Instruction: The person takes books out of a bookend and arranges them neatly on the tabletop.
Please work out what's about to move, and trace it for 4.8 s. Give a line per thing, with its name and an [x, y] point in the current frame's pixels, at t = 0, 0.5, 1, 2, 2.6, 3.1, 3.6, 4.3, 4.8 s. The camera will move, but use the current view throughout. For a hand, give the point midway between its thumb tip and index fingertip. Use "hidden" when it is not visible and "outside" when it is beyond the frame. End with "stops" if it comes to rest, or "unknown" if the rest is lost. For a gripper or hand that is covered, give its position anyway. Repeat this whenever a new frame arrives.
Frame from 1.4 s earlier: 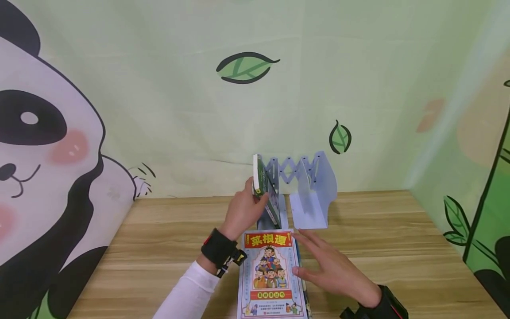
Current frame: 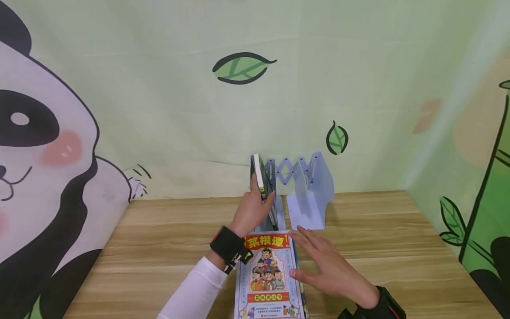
green Diary of a Wimpy Kid book: [265, 191] [267, 190] [266, 188] [265, 183] [264, 179] [263, 174] [261, 169] [259, 164] [257, 162]
left hand: [261, 180] [260, 181] [261, 180] [257, 174] [255, 170] [253, 167] [250, 165] [246, 164] [241, 165]

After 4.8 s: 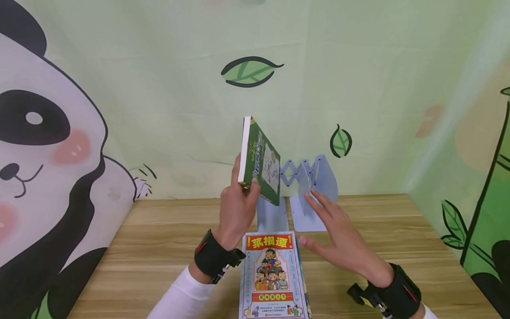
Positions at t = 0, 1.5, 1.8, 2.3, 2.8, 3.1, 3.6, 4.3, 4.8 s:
green Diary of a Wimpy Kid book: [263, 163] [253, 160] [253, 165] [257, 181] [267, 199] [272, 209] [273, 218] [276, 226] [278, 219]
left hand: [247, 166] [232, 174] [231, 179] [231, 185] [233, 191] [235, 193] [236, 197] [239, 199] [241, 200]
right hand: [296, 213] [303, 198] [303, 196] [304, 194] [304, 194] [301, 196] [297, 200] [300, 202] [306, 202]

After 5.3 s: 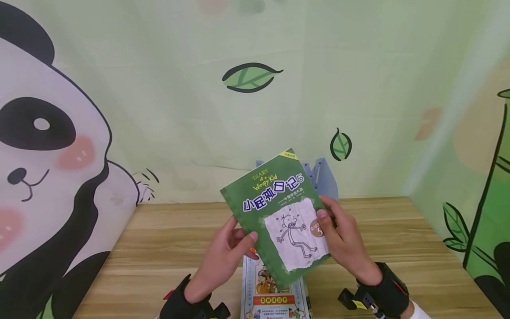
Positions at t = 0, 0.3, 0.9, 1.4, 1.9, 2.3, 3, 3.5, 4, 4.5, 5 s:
green Diary of a Wimpy Kid book: [278, 215] [279, 211] [278, 213] [278, 218] [277, 228] [276, 235] [275, 248] [275, 254] [274, 262] [273, 269] [273, 272]
left hand: [253, 213] [260, 221] [255, 222] [250, 223] [247, 227] [247, 234] [245, 245] [244, 253] [242, 260] [242, 266] [242, 268]
right hand: [307, 203] [309, 202] [306, 207] [301, 219] [299, 230] [298, 235] [296, 245] [295, 251] [296, 258] [294, 262] [293, 263]

